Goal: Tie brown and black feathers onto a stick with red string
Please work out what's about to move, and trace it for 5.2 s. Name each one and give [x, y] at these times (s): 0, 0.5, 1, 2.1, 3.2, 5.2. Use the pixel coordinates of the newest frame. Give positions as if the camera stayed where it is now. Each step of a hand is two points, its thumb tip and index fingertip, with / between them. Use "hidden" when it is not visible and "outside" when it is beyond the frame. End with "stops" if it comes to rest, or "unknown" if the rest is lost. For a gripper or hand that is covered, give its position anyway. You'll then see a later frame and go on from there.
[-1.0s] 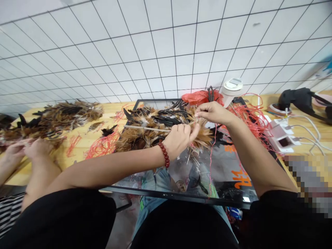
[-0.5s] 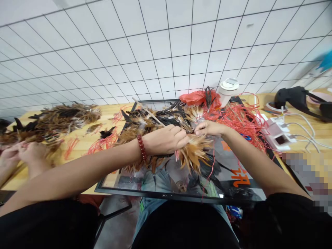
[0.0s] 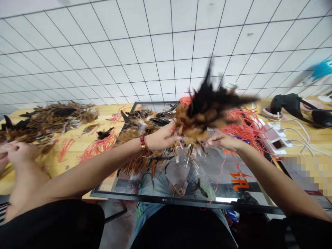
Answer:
stick with brown and black feathers: [198, 116] [187, 111] [179, 119] [168, 121] [172, 122] [166, 121]
length of red string: [222, 166] [208, 160] [200, 159] [195, 164] [189, 160] [187, 167]
small brown feather tuft: [197, 116] [197, 116] [197, 116] [194, 117] [175, 125] hidden
left hand: [184, 138]/[184, 137] [194, 131]/[191, 133] [181, 126]/[183, 130] [171, 127]/[174, 130] [179, 133]/[177, 134] [171, 129]/[175, 132]
right hand: [208, 145]/[208, 147] [197, 131]/[197, 134] [196, 130]/[196, 134] [198, 122]/[199, 124] [175, 134]/[179, 131] [173, 134]/[174, 135]

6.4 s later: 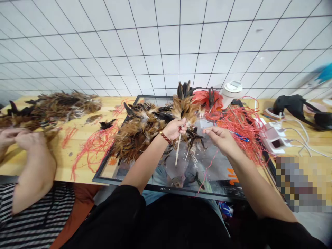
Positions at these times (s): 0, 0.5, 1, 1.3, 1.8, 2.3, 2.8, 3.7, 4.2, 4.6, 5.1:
stick with brown and black feathers: [184, 109] [201, 116] [201, 145] [210, 153] [199, 125] [185, 114] [185, 118] [178, 118] [178, 118] [180, 119] [180, 120]
length of red string: [214, 156] [216, 158] [219, 153] [220, 154] [218, 155] [217, 156] [217, 149] [200, 160] [196, 160] [200, 159] [203, 160]
left hand: [188, 118]/[184, 122] [205, 135]/[199, 133] [194, 138]/[193, 138] [199, 146]/[204, 143] [187, 140]/[185, 136] [187, 122]/[187, 126] [184, 124]/[188, 127] [171, 121]/[181, 128] [184, 131]/[179, 131] [182, 126]/[183, 131] [185, 129]/[183, 133]
right hand: [204, 130]/[203, 132] [208, 124]/[205, 127] [201, 122]/[204, 126] [197, 123]/[200, 126] unknown

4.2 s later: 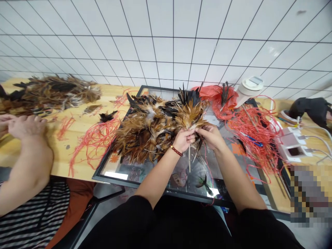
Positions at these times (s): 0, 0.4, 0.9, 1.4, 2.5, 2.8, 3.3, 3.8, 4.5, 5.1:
stick with brown and black feathers: [190, 116] [192, 117] [193, 118] [194, 117] [206, 125] [202, 124] [197, 121] [195, 122] [199, 125] [196, 122]
length of red string: [208, 165] [213, 164] [217, 165] [217, 167] [218, 175] [218, 175] [214, 177] [212, 162] [212, 167] [208, 166]
left hand: [197, 131]/[190, 131] [194, 125]/[194, 131] [198, 129]/[195, 133] [197, 132]/[197, 133] [208, 132]/[207, 139] [210, 137]/[209, 138] [200, 127]/[203, 135] [197, 129]/[199, 136] [207, 140]/[202, 140] [205, 139]/[201, 139]
right hand: [194, 130]/[196, 128] [194, 129]/[195, 128] [195, 129]/[200, 128] [197, 127]/[201, 126] [208, 135]/[210, 136] [213, 135]/[214, 134] [200, 140]/[201, 144] [210, 136]/[211, 136] [201, 138]/[202, 138] [203, 141]/[202, 137]

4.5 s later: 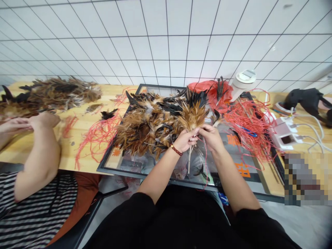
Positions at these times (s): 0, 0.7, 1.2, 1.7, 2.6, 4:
stick with brown and black feathers: [192, 117] [190, 114] [200, 113] [202, 110] [197, 128] [185, 109]
length of red string: [206, 156] [203, 155] [215, 161] [212, 162] hidden [217, 149]
left hand: [200, 130]/[197, 132] [199, 130]/[195, 130] [204, 129]/[197, 122] [193, 134]/[194, 127] [185, 117]/[185, 121] [197, 120]/[190, 125]
right hand: [195, 129]/[197, 129] [197, 132]/[197, 129] [205, 130]/[203, 134] [199, 126]/[196, 129] unknown

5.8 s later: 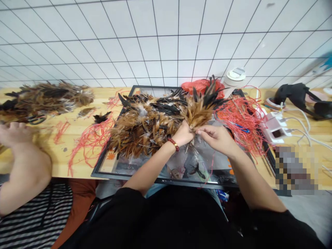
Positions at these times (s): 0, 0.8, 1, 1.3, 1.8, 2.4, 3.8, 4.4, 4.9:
stick with brown and black feathers: [197, 113] [199, 147] [192, 119] [185, 90] [184, 106] [179, 114] [170, 111] [174, 112] [184, 107]
length of red string: [213, 158] [214, 157] [220, 154] [231, 149] [210, 146] [217, 147] [193, 144] [195, 150] [212, 151]
brown and white feather tuft: hidden [193, 103] [193, 103] [193, 103] [193, 103] [193, 103] [192, 103] [182, 114] hidden
left hand: [197, 133]/[192, 126] [190, 137]/[188, 136] [178, 118]/[176, 115] [194, 121]/[187, 116] [191, 117]/[191, 122] [190, 126]/[184, 131] [162, 119]/[176, 127] [182, 120]/[181, 129] [195, 125]/[190, 125]
right hand: [198, 133]/[197, 138] [205, 127]/[207, 129] [218, 132]/[217, 135] [213, 129]/[210, 123] [211, 122]/[210, 127] [224, 112]/[223, 120] [192, 110]/[195, 111] [180, 127]/[184, 122] [206, 123]/[205, 126]

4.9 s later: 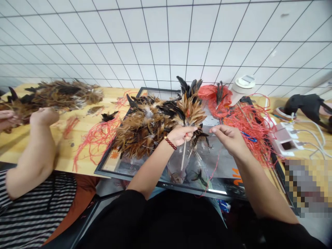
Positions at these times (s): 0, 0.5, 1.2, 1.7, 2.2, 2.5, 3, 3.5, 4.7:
stick with brown and black feathers: [190, 111] [203, 132] [210, 169] [195, 122] [188, 101] [199, 105] [184, 114] [172, 115] [176, 113]
length of red string: [217, 158] [221, 165] [209, 143] [203, 152] [232, 194] [204, 156] [209, 136] [199, 154] hidden
left hand: [201, 130]/[195, 129] [195, 129]/[198, 130] [202, 148]/[200, 149] [178, 115]/[177, 116] [179, 117]/[174, 118] [205, 128]/[197, 130] [194, 124]/[187, 133] [186, 123]/[181, 132] [178, 118]/[183, 130]
right hand: [212, 128]/[210, 132] [209, 130]/[207, 134] [203, 134]/[203, 135] [231, 141]/[229, 143] [240, 148]/[238, 146] [200, 137]/[196, 134] [222, 122]/[223, 134] [205, 111]/[207, 112] unknown

